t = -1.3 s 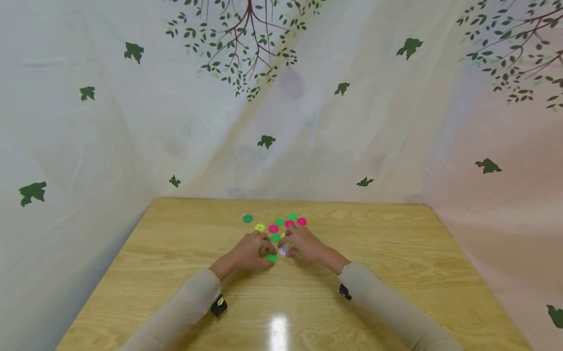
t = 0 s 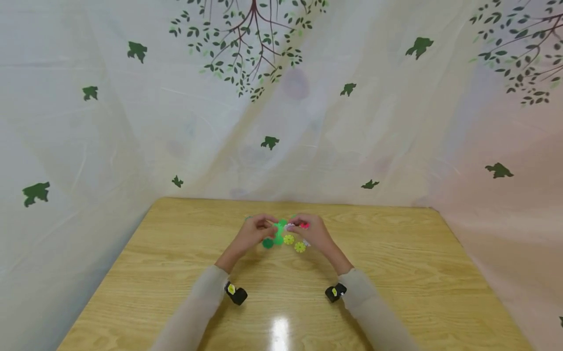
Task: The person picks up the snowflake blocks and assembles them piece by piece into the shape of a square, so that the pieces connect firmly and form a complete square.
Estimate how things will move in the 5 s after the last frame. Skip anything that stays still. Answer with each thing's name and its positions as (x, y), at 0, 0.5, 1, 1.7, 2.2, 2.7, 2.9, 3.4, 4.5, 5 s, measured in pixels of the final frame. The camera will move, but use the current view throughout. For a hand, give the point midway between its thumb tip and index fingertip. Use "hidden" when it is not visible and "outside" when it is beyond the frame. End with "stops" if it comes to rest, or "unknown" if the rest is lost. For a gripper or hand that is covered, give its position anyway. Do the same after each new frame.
light green snowflake block: (280, 229) (281, 222) (282, 220) (285, 220) (282, 220) (276, 222) (273, 221) (270, 217) (275, 220) (277, 220)
white snowflake block: (290, 227) (291, 219) (291, 217) (292, 216) (288, 214) (281, 216) (278, 214) (275, 212) (282, 217) (283, 217)
yellow snowflake block: (300, 247) (300, 247) (300, 247) (300, 247) (300, 247) (300, 247) (300, 247) (298, 246) (290, 213) (290, 212)
left hand: (279, 226) (280, 219) (281, 218) (285, 216) (283, 216) (277, 217) (274, 215) (271, 213) (277, 217) (278, 217)
right hand: (288, 227) (288, 219) (289, 217) (293, 217) (288, 215) (293, 222) (298, 236) (298, 248) (291, 210) (291, 209)

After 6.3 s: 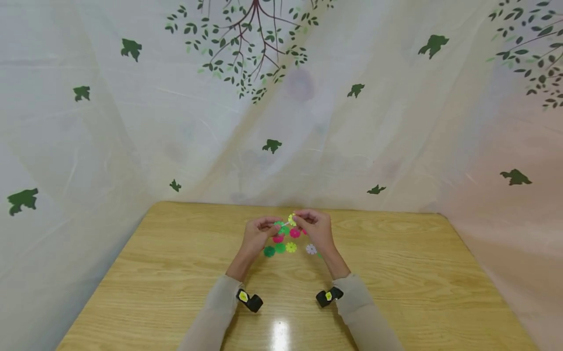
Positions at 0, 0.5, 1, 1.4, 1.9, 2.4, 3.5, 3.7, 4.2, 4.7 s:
yellow snowflake block: (292, 220) (291, 218) (287, 221) (280, 220) (276, 220) (274, 221) (272, 221) (274, 222) (278, 223) (280, 224)
yellow snowflake block: (291, 248) (291, 248) (291, 248) (291, 248) (291, 248) (290, 246) (290, 247) (288, 236) (286, 218) (287, 220)
right hand: (295, 216) (294, 215) (289, 219) (289, 221) (291, 237) (291, 245) (290, 246) (289, 234) (289, 217) (290, 219)

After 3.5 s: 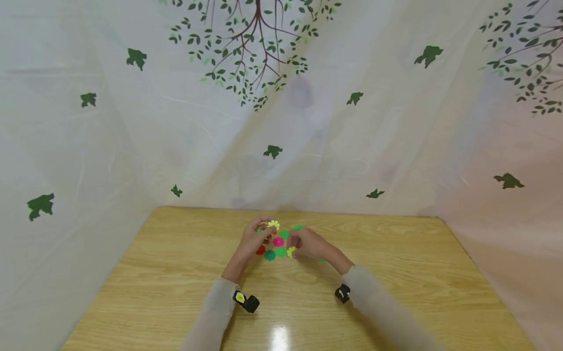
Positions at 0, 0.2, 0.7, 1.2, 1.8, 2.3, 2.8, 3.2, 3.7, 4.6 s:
yellow snowflake block: (291, 252) (289, 241) (288, 223) (288, 225) (289, 225) (284, 224) (279, 222) (276, 220) (277, 222) (282, 226)
right hand: (291, 251) (290, 239) (290, 222) (292, 224) (291, 224) (286, 222) (297, 221) (307, 231) (308, 236) (302, 224)

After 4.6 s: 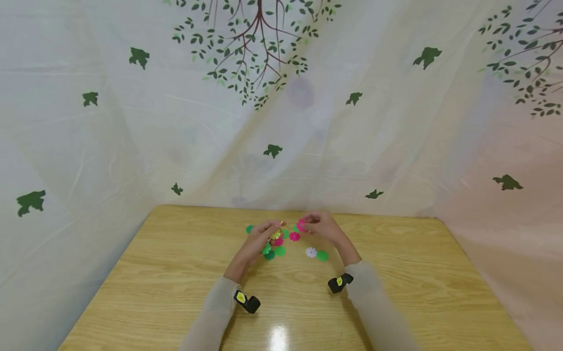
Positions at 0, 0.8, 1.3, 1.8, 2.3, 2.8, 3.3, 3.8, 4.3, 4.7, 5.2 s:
yellow snowflake block: (281, 224) (285, 228) (283, 226) (283, 228) (279, 230) (275, 231) stops
pink snowflake block: (302, 225) (289, 220) (287, 218) (285, 220) (284, 221) (279, 225) (273, 225) stops
white snowflake block: (311, 253) (311, 253) (311, 253) (311, 253) (311, 253) (311, 253) (311, 253) (310, 252) (309, 250) (308, 251) (294, 228)
left hand: (282, 227) (286, 226) (285, 226) (285, 226) (286, 225) (282, 224) (274, 225) stops
right hand: (301, 223) (289, 216) (288, 215) (287, 217) (286, 217) (284, 222) (306, 242) (310, 253) (309, 253) (310, 253) (294, 230)

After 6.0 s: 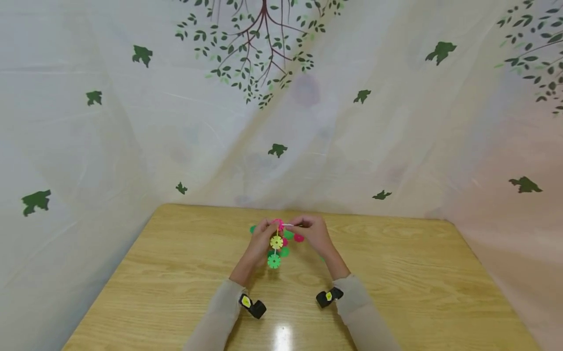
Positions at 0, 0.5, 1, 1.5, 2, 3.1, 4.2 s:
pink snowflake block: (280, 225) (282, 224) (282, 224) (279, 223) (274, 226) (262, 223) (267, 223)
white snowflake block: (288, 224) (290, 224) (289, 224) (285, 223) (284, 227) (274, 221) (279, 223)
light green snowflake block: (285, 252) (285, 252) (285, 252) (285, 252) (285, 252) (282, 252) (290, 230)
right hand: (288, 227) (289, 226) (289, 225) (289, 223) (287, 226) (284, 250) (290, 229)

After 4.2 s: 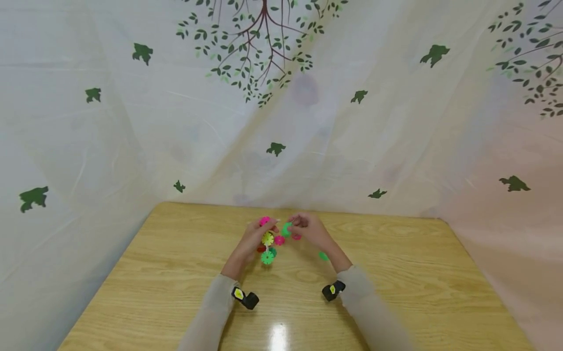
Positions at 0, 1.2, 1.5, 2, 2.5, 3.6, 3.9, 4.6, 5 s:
light green snowflake block: (267, 257) (273, 260) (275, 261) (275, 262) (281, 270) (280, 270) (280, 269) (282, 271) (286, 271)
white snowflake block: (267, 248) (273, 250) (275, 251) (275, 252) (279, 261) (277, 262) (276, 261) (278, 262) (282, 263)
yellow snowflake block: (267, 239) (273, 241) (274, 243) (275, 243) (275, 252) (273, 253) (273, 252) (275, 253) (277, 254)
pink snowflake block: (296, 237) (296, 237) (296, 237) (296, 237) (296, 237) (298, 237) (296, 229) stops
right hand: (288, 226) (291, 217) (292, 218) (290, 219) (287, 221) (296, 238) (297, 229) stops

